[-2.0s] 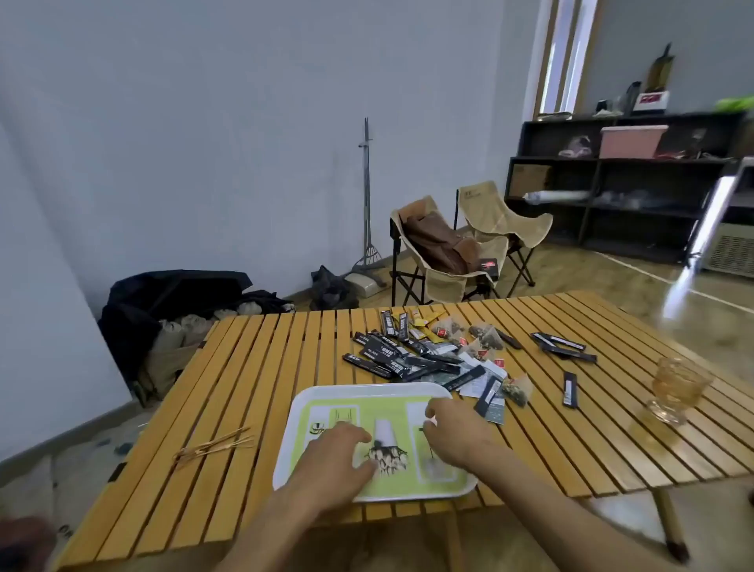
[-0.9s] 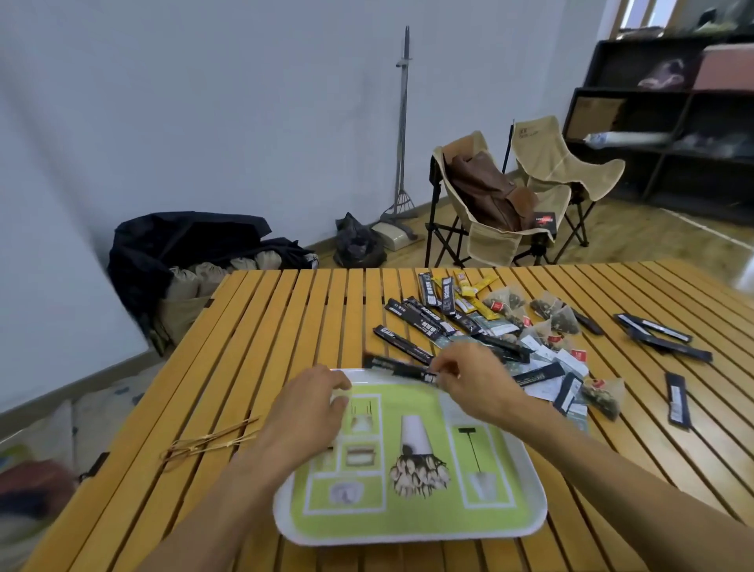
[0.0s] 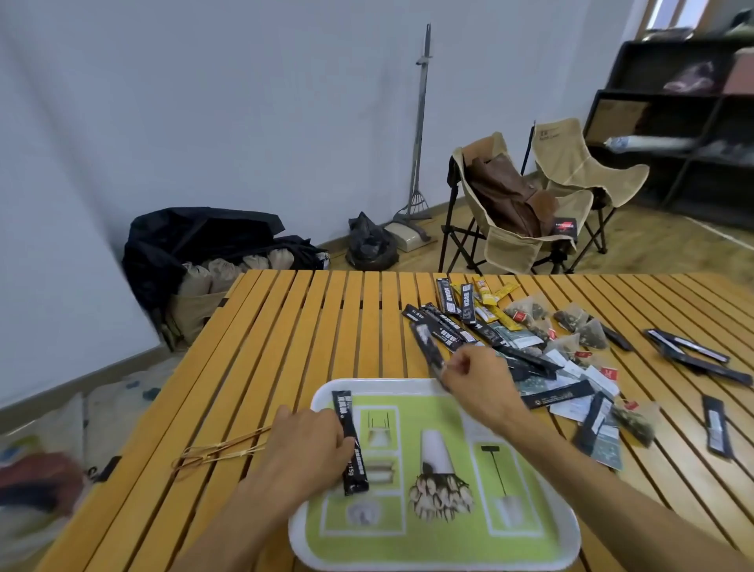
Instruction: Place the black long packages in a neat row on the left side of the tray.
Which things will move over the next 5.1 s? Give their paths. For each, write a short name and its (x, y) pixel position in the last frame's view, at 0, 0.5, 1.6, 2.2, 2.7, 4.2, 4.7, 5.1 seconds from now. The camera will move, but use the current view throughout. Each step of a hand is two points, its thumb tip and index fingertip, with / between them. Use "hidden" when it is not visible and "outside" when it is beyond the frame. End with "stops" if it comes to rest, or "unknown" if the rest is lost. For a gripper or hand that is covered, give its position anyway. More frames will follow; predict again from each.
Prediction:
long black packet: (349, 441) (328, 406) stops
long black packet: (429, 350) (357, 440) (351, 398) stops
long black packet: (434, 329) (434, 329) (391, 436) (378, 439) hidden hidden hidden hidden
long black packet: hidden (445, 326) (445, 326) (447, 319) (375, 441) hidden hidden hidden
long black packet: hidden hidden hidden hidden (442, 306) (398, 442) stops
left hand: (350, 427)/(326, 454) (348, 423)/(340, 415) (366, 438)/(366, 409) (390, 456)/(393, 403) (385, 464)/(391, 404) (398, 450)/(397, 395) stops
right hand: (450, 372)/(449, 380) (359, 454)/(361, 460) (400, 457)/(402, 467) (482, 344)/(469, 350) (461, 319)/(458, 328) (473, 333)/(465, 339) (510, 340)/(505, 335) (441, 448)/(441, 447)

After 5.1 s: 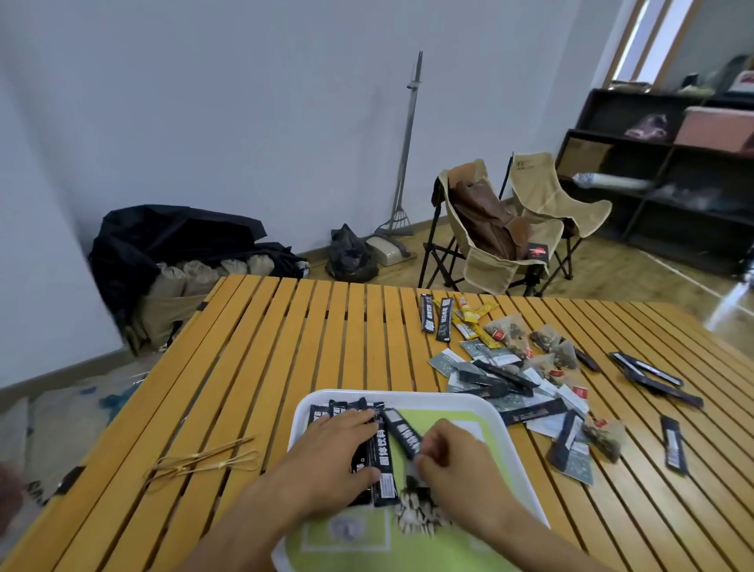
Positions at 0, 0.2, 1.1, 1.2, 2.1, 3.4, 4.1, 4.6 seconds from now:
long black packet: (406, 442) (397, 445) (388, 454) (388, 454) (388, 454) hidden hidden hidden
long black packet: (444, 318) (444, 318) (444, 321) (445, 324) (410, 434) stops
long black packet: hidden hidden hidden hidden (425, 338) (393, 430) stops
long black packet: (428, 313) (428, 313) (428, 313) (428, 313) (428, 313) (428, 315) (376, 462) (371, 448)
left hand: (383, 465)/(381, 409) (385, 459)/(389, 409) (406, 468)/(391, 477) (408, 479)/(410, 432) (395, 481)/(387, 404) (386, 494)/(380, 495) (375, 451)/(382, 406) (360, 441)/(376, 408)
right hand: (426, 462)/(426, 461) (407, 463)/(403, 456) (460, 325)/(456, 336) (463, 332)/(457, 340) (428, 354)/(434, 367) (434, 325)/(436, 326) (391, 454)/(384, 469) (493, 336)/(490, 341)

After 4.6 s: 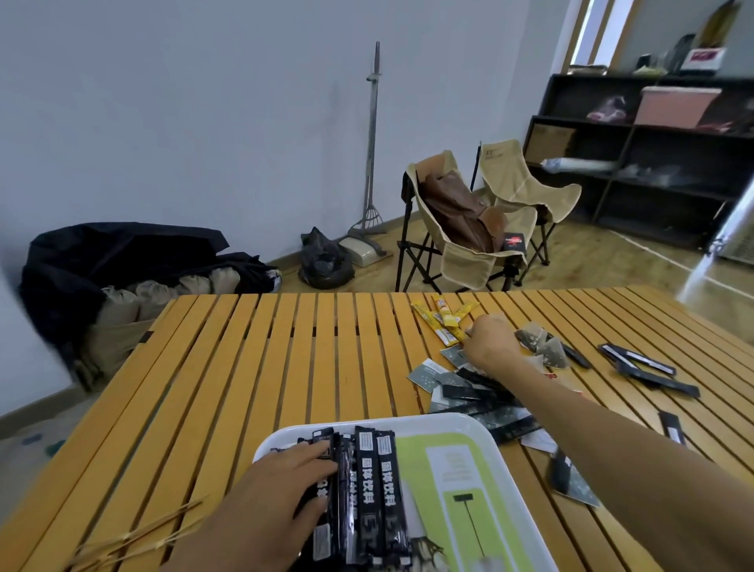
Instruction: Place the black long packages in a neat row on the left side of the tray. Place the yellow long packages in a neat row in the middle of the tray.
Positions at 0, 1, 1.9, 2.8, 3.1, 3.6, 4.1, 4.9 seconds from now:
long yellow packet: (459, 334) (324, 480) (354, 489) stops
long yellow packet: (434, 323) (434, 323) (423, 319) (297, 508) (299, 464) (299, 464) (299, 464) hidden
long yellow packet: hidden (465, 316) (465, 316) (465, 316) (465, 316) (465, 313) (448, 304) (358, 436)
long yellow packet with red logo: (445, 310) (445, 310) (445, 310) (445, 310) (445, 310) (445, 310) (438, 309) (342, 425)
left hand: (332, 489)/(350, 445) (294, 475)/(302, 436) (337, 489)/(357, 451) (283, 498)/(294, 478) (304, 499)/(307, 447) (409, 536)/(395, 447) (407, 542)/(394, 454) (344, 431)/(353, 451)
right hand: (477, 340)/(475, 345) (343, 511)/(343, 522) (419, 329)/(426, 333) (323, 505)/(321, 536) (441, 439)/(430, 451) (473, 339)/(470, 345) (451, 327)/(457, 323) (362, 474)/(365, 477)

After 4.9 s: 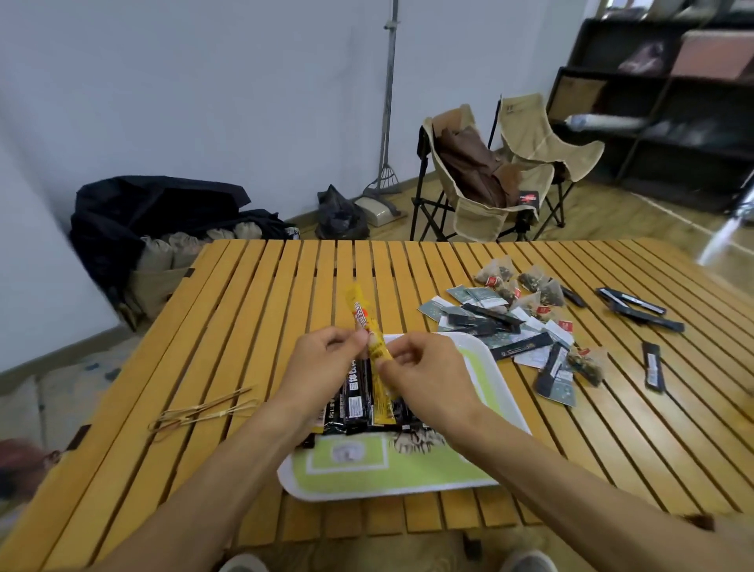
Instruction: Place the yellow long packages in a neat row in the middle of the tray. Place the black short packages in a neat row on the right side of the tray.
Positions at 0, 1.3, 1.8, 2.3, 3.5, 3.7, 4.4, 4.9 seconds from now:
long yellow packet: (375, 342) (367, 381) (370, 380) hidden hidden hidden hidden hidden
long yellow packet with red logo: (363, 323) (331, 381) (334, 383) (334, 372) stops
short black packet: (521, 346) (521, 346) (521, 346) hidden (538, 322) (535, 320) (430, 377) (435, 379)
short black packet: (492, 315) (492, 315) (492, 315) hidden (513, 321) (509, 296) (400, 331) (428, 355)
short black packet: hidden hidden hidden hidden hidden hidden (382, 328) (399, 339)
short black packet: hidden hidden hidden hidden hidden hidden (370, 385) (384, 391)
left hand: (365, 330)/(372, 346) (314, 441)/(337, 367) (327, 439)/(341, 366) (454, 340)/(452, 332) (481, 321)/(483, 321) (477, 305)/(479, 306) (391, 347)/(385, 349) (403, 357)/(399, 359)
right hand: (379, 361)/(381, 363) (363, 433)/(362, 367) (369, 422)/(366, 367) (509, 355)/(493, 354) (542, 333)/(542, 333) (538, 335)/(539, 333) (425, 370)/(433, 365) (419, 341)/(420, 358)

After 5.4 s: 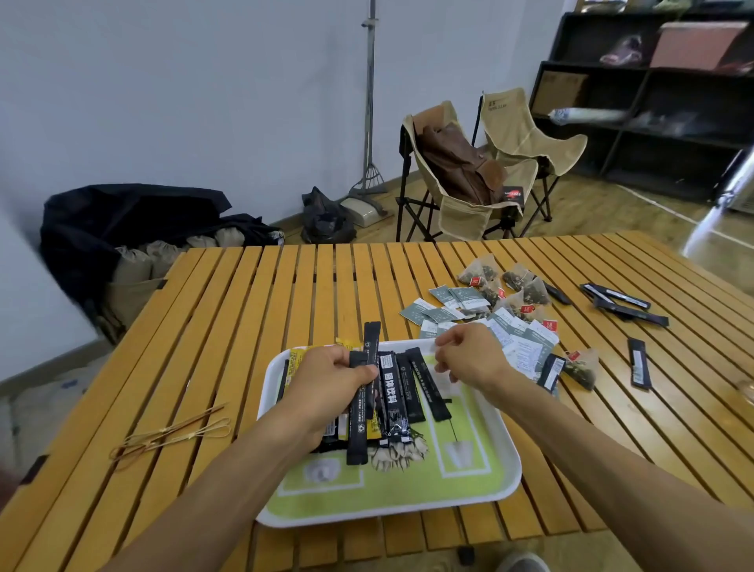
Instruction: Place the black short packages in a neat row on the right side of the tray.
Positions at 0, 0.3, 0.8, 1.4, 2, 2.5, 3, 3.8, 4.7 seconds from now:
short black packet: (370, 357) (407, 369) (445, 382) hidden hidden hidden hidden hidden hidden
short black packet: (357, 408) (377, 416) (372, 406) (456, 366) (453, 385) (453, 385) hidden hidden hidden
short black packet: (549, 374) (549, 374) (549, 374) (549, 374) (549, 374) (567, 369) (577, 332) (575, 298) (581, 257)
short black packet: (639, 363) (639, 363) (639, 363) (639, 363) (639, 363) (636, 360) (633, 358) (613, 309) (629, 305)
short black packet: (557, 292) (557, 292) (557, 292) (557, 292) (557, 292) (557, 292) (557, 292) (565, 281) (581, 261)
left hand: (375, 366)/(368, 372) (396, 375)/(405, 379) (373, 355)/(388, 366) (436, 392)/(443, 374) (437, 419)/(449, 389) (553, 373)/(547, 375) (555, 347)/(554, 353) (560, 303)/(560, 301) (566, 267)/(575, 267)
right hand: (448, 353)/(437, 354) (404, 353)/(410, 369) (457, 352)/(453, 362) (463, 361)/(463, 371) (464, 374)/(457, 379) (620, 357)/(624, 363) (644, 365)/(651, 367) (613, 315)/(620, 303) (623, 312)/(625, 309)

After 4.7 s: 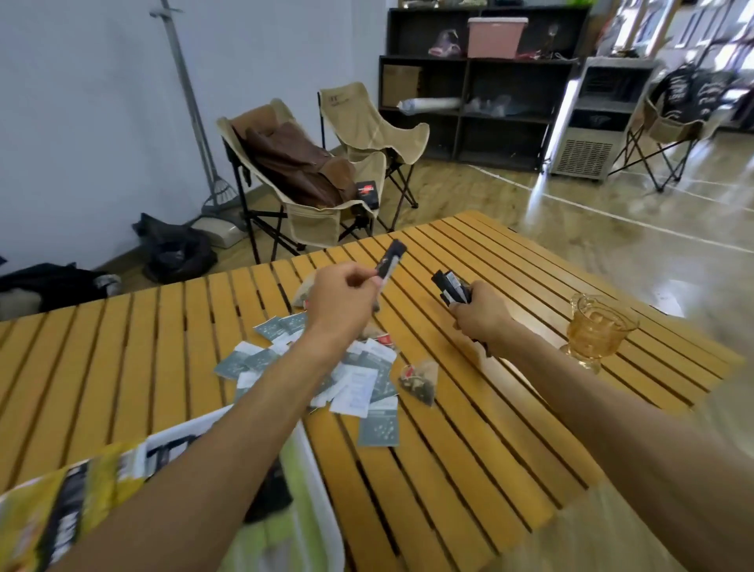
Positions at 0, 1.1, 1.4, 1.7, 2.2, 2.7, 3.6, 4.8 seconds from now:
short black packet: (389, 262) (288, 446) (288, 446) (288, 446) (288, 446) (288, 446) hidden hidden
short black packet: (384, 269) (216, 443) (241, 447) (264, 457) (264, 457) (264, 457) hidden hidden
bunch of short black packets: (455, 289) (274, 378) (287, 365) (300, 378) (271, 402) (299, 390) (272, 407) (353, 403)
left hand: (375, 278)/(383, 276) (213, 439)/(216, 441) (235, 435)/(224, 437) (244, 446)/(241, 445) (242, 405)/(255, 404) (196, 418)/(203, 431) (217, 396)/(222, 415) (272, 386)/(286, 386)
right hand: (453, 305)/(457, 301) (285, 419)/(290, 411) (292, 404)/(295, 400) (285, 408)/(299, 420) (258, 434)/(271, 447) (293, 408)/(298, 425) (269, 419)/(269, 455) (335, 404)/(346, 427)

